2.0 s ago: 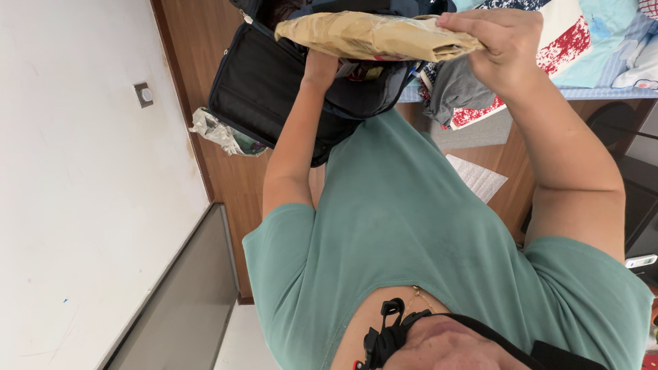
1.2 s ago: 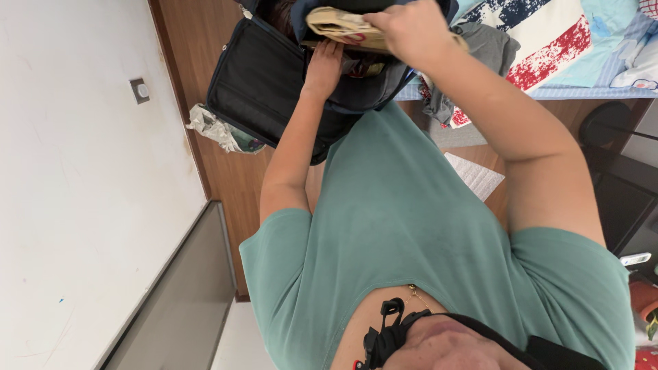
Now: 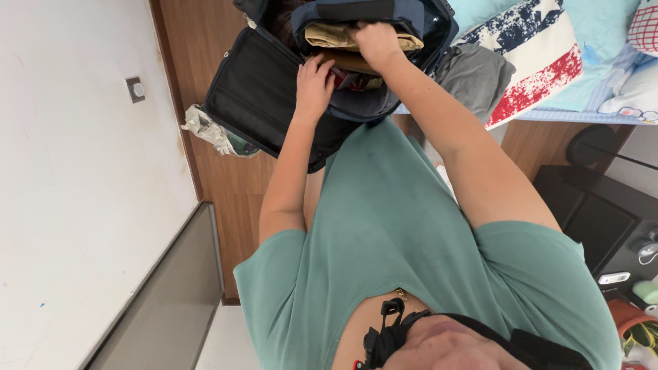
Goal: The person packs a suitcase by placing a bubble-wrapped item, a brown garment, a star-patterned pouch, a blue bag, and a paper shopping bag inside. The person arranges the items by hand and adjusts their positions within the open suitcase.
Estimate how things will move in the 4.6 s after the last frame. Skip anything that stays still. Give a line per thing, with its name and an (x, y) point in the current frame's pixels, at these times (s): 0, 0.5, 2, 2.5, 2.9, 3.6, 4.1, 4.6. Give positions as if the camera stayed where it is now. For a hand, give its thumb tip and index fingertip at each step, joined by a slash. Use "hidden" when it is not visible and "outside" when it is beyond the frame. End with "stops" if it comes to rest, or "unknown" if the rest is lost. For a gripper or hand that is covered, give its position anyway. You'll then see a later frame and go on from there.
tan paper shopping bag: (352, 37) (355, 25) (342, 26) stops
blue backpack: (358, 64) (358, 59) (352, 50) stops
small red box with white label: (349, 80) (349, 80) hidden (350, 68) (364, 68) (336, 69) (340, 62) (336, 62)
left hand: (333, 76)/(332, 59) (352, 124)/(351, 105) (348, 120)/(353, 115) stops
right hand: (360, 36)/(348, 25) (365, 71)/(348, 33) (341, 72)/(331, 67) (367, 76)/(356, 70) (379, 88)/(374, 63) (353, 86)/(342, 72) (344, 76)/(341, 71) (346, 75)/(327, 68)

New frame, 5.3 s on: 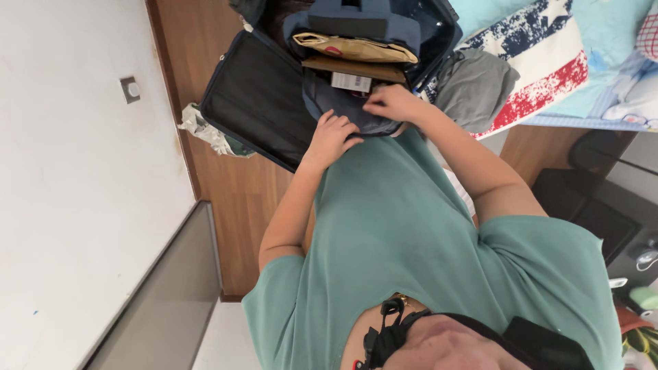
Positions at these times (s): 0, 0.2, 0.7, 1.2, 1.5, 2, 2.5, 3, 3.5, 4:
tan paper shopping bag: (355, 48) (355, 48) (355, 48) (355, 48) (355, 48) (332, 53) (321, 54) (306, 46) stops
left hand: (360, 141)/(356, 132) (362, 140)/(359, 132) (367, 142)/(363, 136) (367, 135)/(361, 131) (365, 98)/(361, 95) (388, 59)/(391, 43) (398, 75)/(403, 65) (362, 43)/(372, 27) (290, 57)/(285, 28) (284, 57)/(283, 38)
right hand: (370, 108)/(371, 103) (401, 85)/(403, 81) (403, 58)/(411, 28) (400, 41)/(411, 38) (400, 51)/(408, 49) (401, 68)/(410, 64) (402, 78)/(409, 70) (402, 78)/(410, 74) stops

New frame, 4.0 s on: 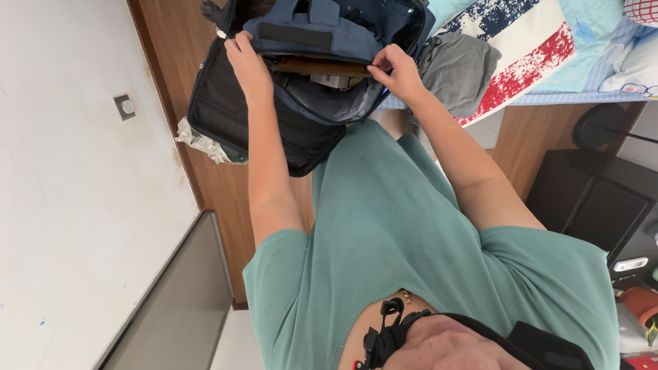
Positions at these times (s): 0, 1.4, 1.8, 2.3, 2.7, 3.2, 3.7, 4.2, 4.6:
blue backpack: (321, 60) (322, 62) (314, 62) (310, 55) (300, 58) (306, 55) (315, 69) stops
folded gray garment: (458, 75) (458, 75) (458, 75) (458, 75) (458, 75) (452, 83) (472, 81) (453, 70) (396, 123)
left hand: (252, 54)/(248, 34) (355, 124)/(352, 114) (343, 95)/(354, 84) (348, 77)/(353, 64) (340, 87)/(341, 78) (347, 80)/(351, 70) (427, 135)/(427, 122) (399, 90)/(426, 86) (378, 95)/(407, 72)
right hand: (373, 67)/(380, 63) (382, 66)/(382, 72) (377, 77)/(388, 77) (361, 108)/(363, 88) (446, 84)/(457, 89) (465, 90)/(434, 104) (476, 88)/(465, 83) (453, 121)/(456, 96) (429, 173)/(427, 124)

